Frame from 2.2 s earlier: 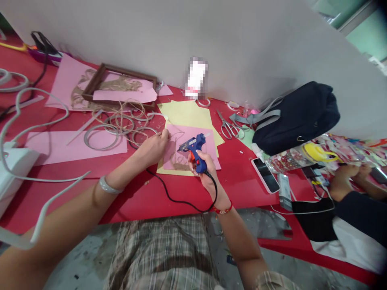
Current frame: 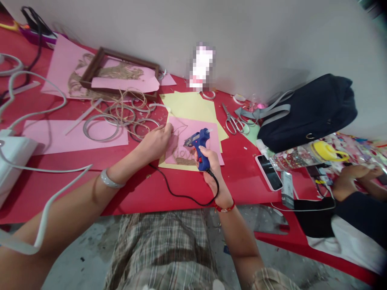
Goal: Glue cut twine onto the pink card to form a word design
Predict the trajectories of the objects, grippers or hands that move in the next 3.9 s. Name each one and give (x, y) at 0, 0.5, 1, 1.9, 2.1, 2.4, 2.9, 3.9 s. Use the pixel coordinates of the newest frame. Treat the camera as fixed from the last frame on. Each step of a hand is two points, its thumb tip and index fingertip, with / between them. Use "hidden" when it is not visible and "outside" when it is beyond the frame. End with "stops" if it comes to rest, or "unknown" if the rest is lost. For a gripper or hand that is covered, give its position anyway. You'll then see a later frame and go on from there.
blue hot glue gun: hidden (204, 144) (208, 144) (215, 146) (216, 147) (219, 147) (222, 147) (227, 147)

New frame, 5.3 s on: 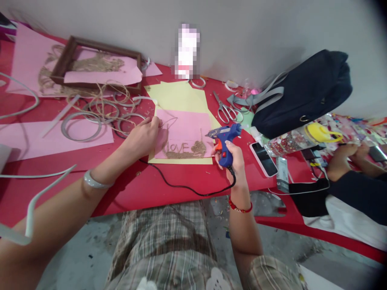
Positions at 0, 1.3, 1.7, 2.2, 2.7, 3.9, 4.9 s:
short piece of jute twine: (170, 120) (178, 137) (173, 134) (174, 140) (177, 140) stops
left hand: (156, 132)/(162, 127) (175, 136)/(175, 138) (162, 126)/(164, 127) (165, 138)/(170, 132) (175, 155)/(174, 136) (174, 158)/(176, 140) (171, 151)/(173, 128)

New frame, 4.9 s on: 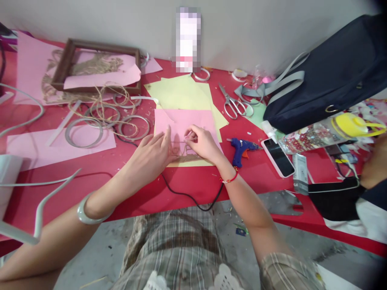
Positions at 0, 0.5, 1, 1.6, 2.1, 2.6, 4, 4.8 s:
short piece of jute twine: (180, 142) (182, 142) (185, 141) (189, 141) (190, 141) (191, 140) (201, 140) (198, 141)
left hand: (174, 153)/(175, 129) (175, 159)/(177, 141) (180, 161)/(181, 137) (183, 163)/(183, 141) (184, 163)/(183, 141) (184, 162)/(184, 138) (196, 162)/(198, 140) (193, 161)/(193, 138)
right hand: (187, 141)/(184, 138) (186, 140)/(185, 138) (193, 137)/(192, 136) (198, 137)/(196, 136) (204, 137)/(202, 135) (205, 137)/(203, 135) (205, 139)/(205, 137) (199, 138)/(205, 138)

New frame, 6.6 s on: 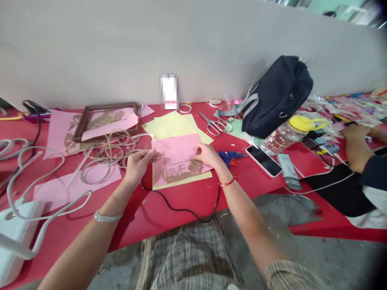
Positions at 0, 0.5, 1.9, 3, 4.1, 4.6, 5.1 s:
pink card with twine LOVE design: (178, 160) (179, 160) (179, 158) (170, 98) (163, 97) (168, 93) (190, 85)
short piece of jute twine: (178, 163) (178, 163) (178, 163) (171, 100) (165, 103) (170, 100) (188, 92)
left hand: (158, 148)/(158, 155) (154, 150)/(148, 153) (174, 162)/(173, 149) (146, 93)/(148, 97) (126, 86)/(125, 91) (153, 111)/(149, 116) (149, 114)/(152, 116)
right hand: (189, 159)/(197, 154) (190, 147)/(199, 150) (197, 151)/(199, 148) (205, 84)/(207, 99) (205, 91)/(201, 96) (194, 104)/(194, 102) (202, 100)/(203, 98)

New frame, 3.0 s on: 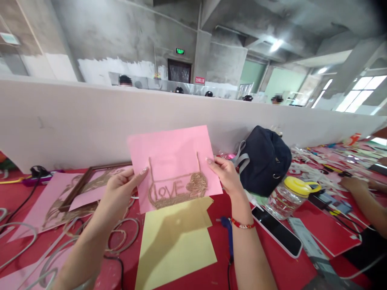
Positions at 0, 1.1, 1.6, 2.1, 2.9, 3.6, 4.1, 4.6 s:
blue hot glue gun: (228, 227) (228, 227) (228, 227) (228, 227) (235, 232) (238, 237) (238, 243) (227, 253)
pink card with twine LOVE design: (174, 168) (167, 169) (172, 163) (191, 153) (180, 244) stops
short piece of jute twine: (175, 178) (169, 187) (173, 178) (190, 164) (173, 265) stops
tangled bundle of jute twine: (99, 235) (99, 235) (99, 235) (99, 235) (99, 235) (99, 235) (99, 235) (106, 222)
left hand: (153, 172)/(154, 169) (138, 175)/(136, 173) (157, 190)/(152, 192) (153, 183)/(154, 181) (156, 195)/(156, 190) (183, 200)/(180, 186) (96, 193)/(92, 199) (113, 200)/(105, 204)
right hand: (204, 161)/(207, 169) (205, 173)/(201, 171) (195, 180)/(195, 173) (203, 169)/(203, 164) (228, 232)/(240, 230) (232, 236)/(240, 233) (233, 236)/(240, 234) (214, 184)/(216, 182)

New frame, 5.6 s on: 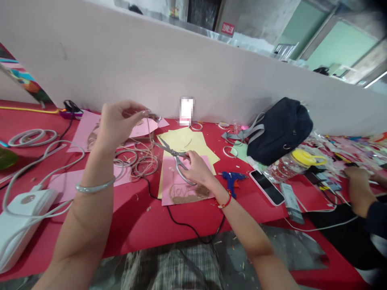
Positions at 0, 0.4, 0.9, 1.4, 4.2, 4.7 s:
gray-handled scissors: (176, 157) (168, 155) (165, 156) (166, 157) (211, 165) (202, 203)
short strand of jute twine: (149, 127) (157, 129) (158, 130) (154, 130) (173, 179) (174, 179)
left hand: (149, 113)/(148, 111) (158, 116)/(158, 116) (159, 117)/(159, 118) (155, 114)/(155, 113) (171, 182)/(168, 182) (171, 180)/(169, 181)
right hand: (176, 165)/(181, 159) (167, 164)/(175, 161) (164, 164)/(176, 167) (162, 166)/(177, 169) (200, 167)/(207, 172) (201, 194)/(205, 224)

